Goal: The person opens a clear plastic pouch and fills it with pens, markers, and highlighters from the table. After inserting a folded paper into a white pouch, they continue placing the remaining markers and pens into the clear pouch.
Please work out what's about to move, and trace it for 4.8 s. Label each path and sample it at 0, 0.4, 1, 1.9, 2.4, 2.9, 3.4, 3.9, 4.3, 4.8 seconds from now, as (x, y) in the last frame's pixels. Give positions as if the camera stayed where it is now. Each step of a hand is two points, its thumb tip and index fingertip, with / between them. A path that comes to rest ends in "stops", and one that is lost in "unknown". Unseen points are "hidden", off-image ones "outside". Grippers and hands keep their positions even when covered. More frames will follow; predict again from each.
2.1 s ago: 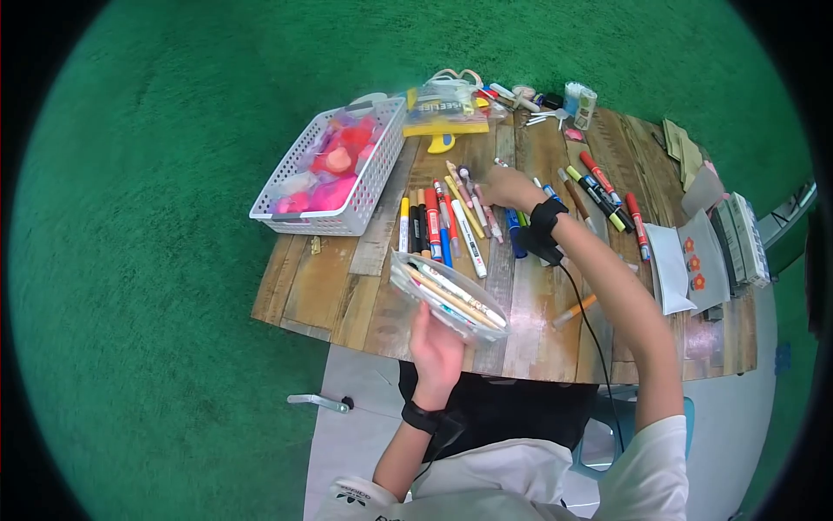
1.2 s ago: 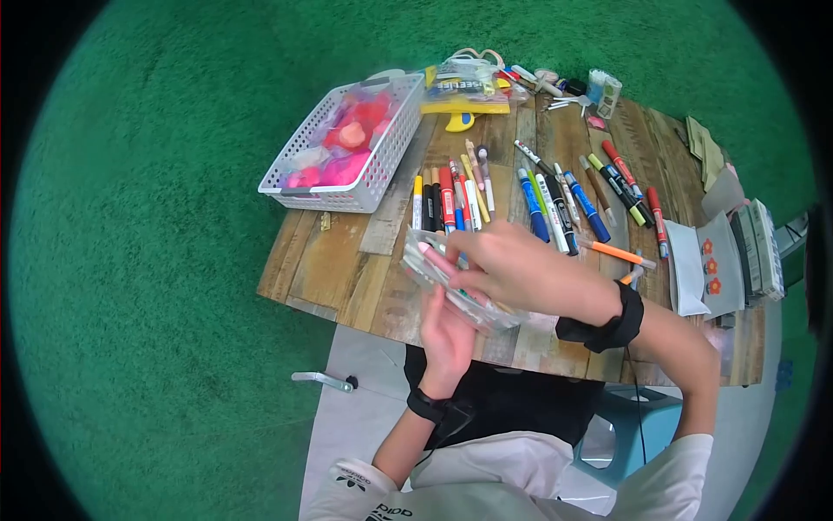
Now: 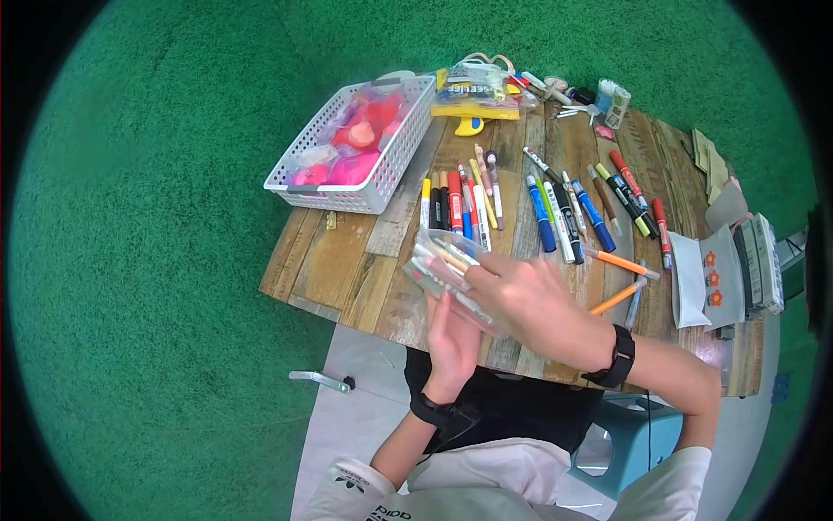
clear plastic pouch: (449, 277) (467, 287) (464, 291) (467, 290) (459, 290) (464, 293) (469, 295) (472, 295) (463, 296) (455, 298)
pink pen: (442, 274) (457, 292) (452, 298) (456, 297) (455, 298) (459, 301) (463, 305) (470, 302) (454, 306) (447, 309)
pair of yellow pens: (484, 194) (484, 194) (481, 196) (483, 165) (457, 254) (454, 262) (472, 287) (476, 276) (464, 288) (456, 293)
right hand: (479, 298)/(486, 284) (509, 191)/(517, 191) (484, 183)/(485, 177) (487, 165)/(491, 172) (482, 279)/(490, 266) (490, 288)/(485, 270) (478, 286)/(498, 263) (485, 282)/(493, 275) (529, 244)/(538, 253) (644, 155)/(644, 168)

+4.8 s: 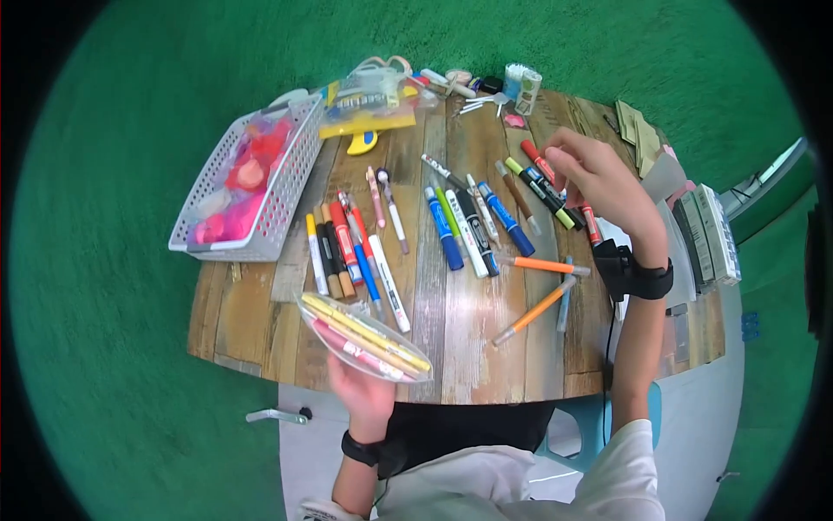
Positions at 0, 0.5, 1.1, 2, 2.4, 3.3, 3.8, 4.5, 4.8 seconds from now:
pink pen: (357, 352) (351, 351) (351, 351) (368, 349) (364, 336) (363, 336) (362, 337) (365, 342) (358, 345)
pair of yellow pens: (366, 331) (362, 334) (361, 334) (353, 311) (356, 305) (356, 306) (356, 306) (361, 313) (357, 318)
brown marker: (518, 197) (518, 197) (513, 190) (381, 330) (372, 327) (376, 318) (366, 324) (362, 325) (360, 330)
left hand: (324, 346)/(339, 314) (335, 336)/(350, 306) (333, 336)/(351, 306) (335, 347)/(348, 314) (340, 340)/(353, 307) unknown
right hand: (552, 151)/(554, 164) (583, 159)/(579, 157) (521, 215)/(531, 211) (425, 352)/(429, 331) (403, 350)/(407, 325) (411, 323)/(413, 314) (435, 336)/(416, 332) (412, 347)/(395, 312) (402, 360)/(386, 329)

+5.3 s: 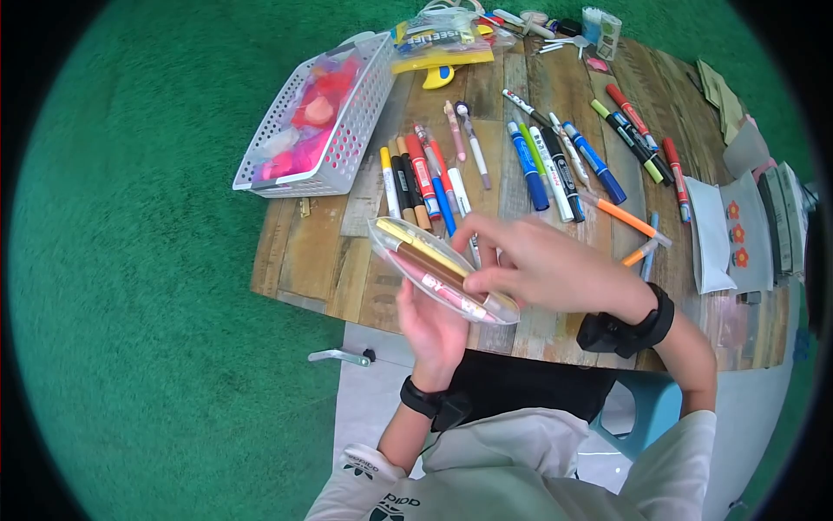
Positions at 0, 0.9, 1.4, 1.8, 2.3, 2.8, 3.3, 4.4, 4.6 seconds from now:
clear plastic pouch: (442, 271) (427, 270) (427, 272) (433, 271) (432, 275) (396, 285) (401, 289) (426, 278) (457, 279)
pink pen: (436, 285) (430, 279) (428, 280) (433, 278) (424, 291) (389, 299) (393, 307) (416, 293) (423, 292)
pair of yellow pens: (431, 253) (435, 253) (433, 254) (437, 253) (435, 268) (400, 281) (406, 285) (430, 271) (425, 237)
brown marker: (437, 268) (431, 263) (430, 267) (437, 266) (427, 276) (393, 288) (397, 293) (423, 280) (458, 275)
orange marker: (626, 218) (626, 218) (626, 218) (626, 218) (626, 218) (626, 218) (626, 218) (608, 213) (459, 269)
left hand: (398, 280)/(420, 245) (387, 281)/(413, 243) (391, 283)/(412, 244) (389, 282)/(413, 243) (380, 287)/(407, 247) (354, 275)/(386, 239) (362, 281)/(392, 250) (370, 284)/(398, 252) (409, 282)/(443, 241)
right hand: (474, 286)/(466, 254) (505, 323)/(503, 317) (510, 324)/(489, 307) (509, 321)/(494, 304) (612, 219)/(612, 210) (646, 228)/(646, 204) (655, 193)/(655, 183) (605, 251)/(613, 248) (488, 312)/(481, 271)

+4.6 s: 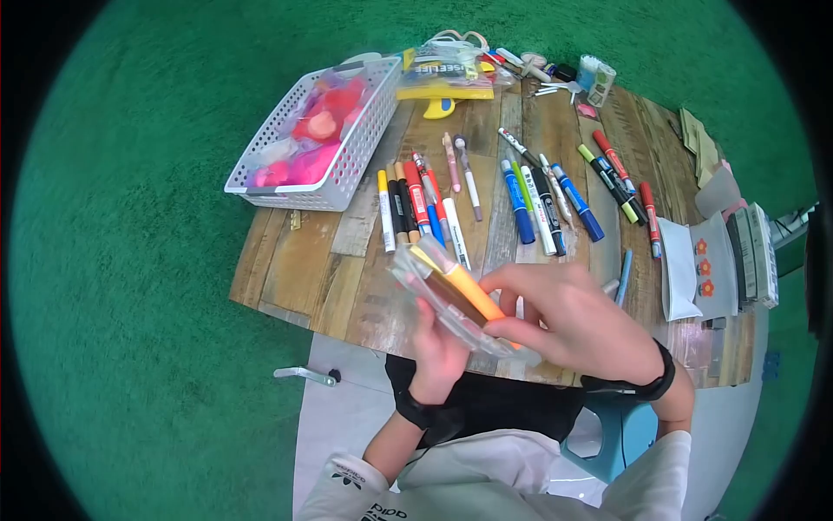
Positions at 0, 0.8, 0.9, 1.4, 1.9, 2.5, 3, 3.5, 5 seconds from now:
clear plastic pouch: (453, 302) (457, 300) (459, 300) (460, 301) (458, 301) (455, 301) (444, 286) hidden (660, 307)
pink pen: (414, 314) (446, 311) (452, 315) (452, 316) hidden hidden hidden hidden hidden
pair of yellow pens: (426, 260) (463, 294) (465, 293) (466, 292) (459, 279) (450, 262) (456, 262) hidden hidden
brown marker: (454, 298) (456, 303) (457, 302) (456, 302) hidden hidden (458, 273) hidden hidden
orange marker: (471, 290) (558, 219) (608, 211) (610, 241) stops
light blue pen: (623, 279) (623, 279) (623, 279) (621, 285) (604, 258) (457, 284) (458, 289) hidden (674, 302)
right hand: (495, 330)/(491, 293) (580, 247)/(582, 230) (616, 229)/(622, 218) (627, 280)/(642, 284) (606, 274)/(610, 277) (484, 324)/(493, 300) (500, 340)/(498, 321) (500, 310)/(500, 301) (682, 345)/(702, 324)

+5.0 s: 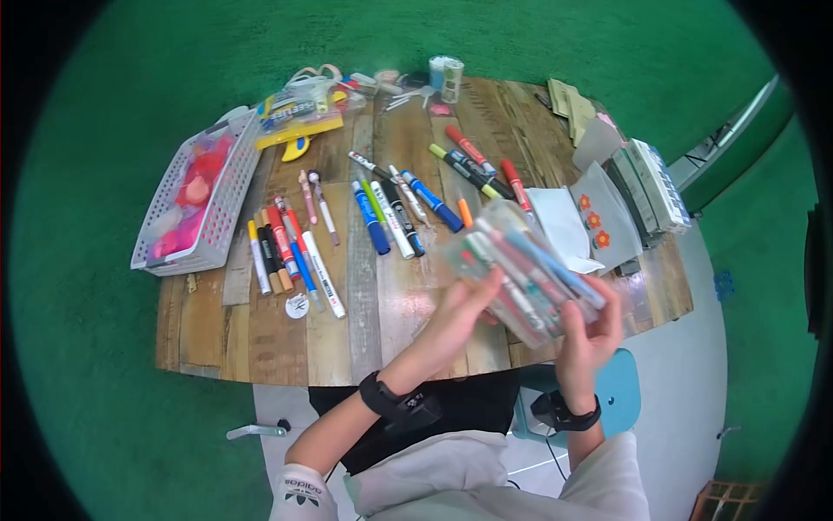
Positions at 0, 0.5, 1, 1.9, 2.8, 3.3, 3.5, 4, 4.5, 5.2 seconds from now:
clear plastic pouch: (525, 274) (551, 270) (544, 283) (545, 257) (548, 274) (595, 318) (602, 325) (604, 329) (614, 294) (595, 212)
pair of yellow pens: hidden (562, 243) (567, 245) (557, 249) (567, 257) (620, 304) (628, 308) (630, 313) (644, 277) (612, 203)
brown marker: hidden (563, 257) (561, 258) (558, 259) (564, 266) (616, 314) (624, 319) (626, 323) hidden hidden
light blue pen: (547, 264) (563, 272) (570, 269) hidden (558, 273) (612, 321) (620, 326) (622, 329) (633, 286) (601, 207)
white pouch with orange flowers: (605, 218) (605, 218) (605, 218) (605, 218) (605, 218) (591, 219) (603, 221) (597, 241) (584, 154) (496, 161)
white pouch with orange flowers: (561, 227) (561, 227) (561, 227) (561, 227) (561, 227) (561, 227) (561, 227) (581, 258) (560, 178) (472, 194)
left hand: (489, 267)/(510, 272) (526, 237)/(542, 248) (539, 256)/(544, 264) (567, 310)/(575, 296) (562, 191)/(549, 192) (548, 249)/(576, 245) (559, 239)/(580, 242) (585, 225)/(610, 227) (555, 146)/(563, 140) (446, 171)/(452, 156)
right hand: (565, 303)/(584, 276) (578, 300)/(593, 279) (581, 308)/(592, 287) (585, 304)/(588, 285) (577, 311)/(587, 288) (618, 354)/(633, 334) (624, 359)/(639, 341) (627, 362)/(641, 344) (644, 327)/(655, 312) (607, 242)/(616, 231)

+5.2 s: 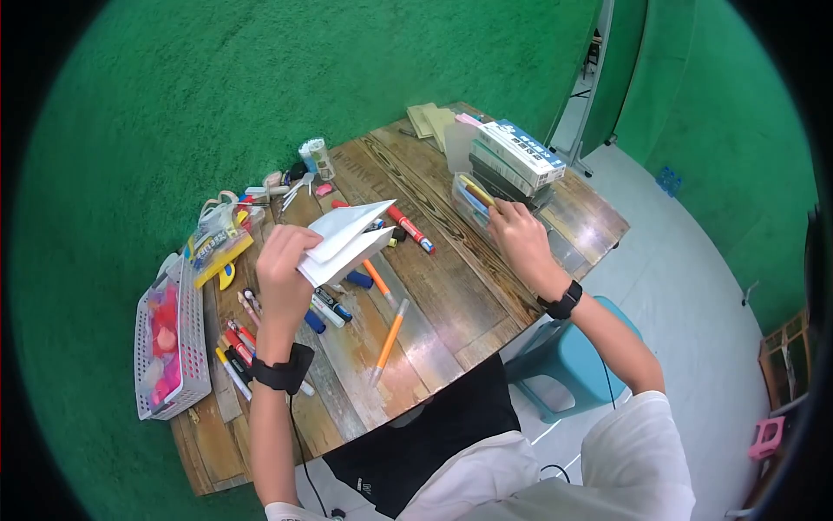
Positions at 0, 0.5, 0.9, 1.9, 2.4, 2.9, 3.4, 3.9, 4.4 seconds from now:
white pouch with orange flowers: (349, 225) (355, 224) (403, 262) (498, 270) (555, 213) (458, 211) (289, 293) (281, 301) (287, 302)
white pouch with orange flowers: (351, 257) (359, 251) (398, 280) (404, 270) (465, 243) (450, 241) (433, 239) stops
left hand: (315, 254)/(311, 242) (322, 265)/(327, 245) (357, 260)/(370, 244) (398, 239)/(403, 232) (470, 219)/(478, 217) (380, 189)/(422, 178) (231, 292)/(249, 270) (233, 301)/(254, 278) (246, 296)/(275, 274)
right hand: (494, 227)/(496, 213) (509, 228)/(503, 207) (468, 254)/(463, 217) (541, 276)/(552, 276) (598, 230)/(603, 245) (530, 237)/(522, 242) (297, 269)/(290, 260) (281, 304)/(274, 284) (288, 299)/(275, 284)

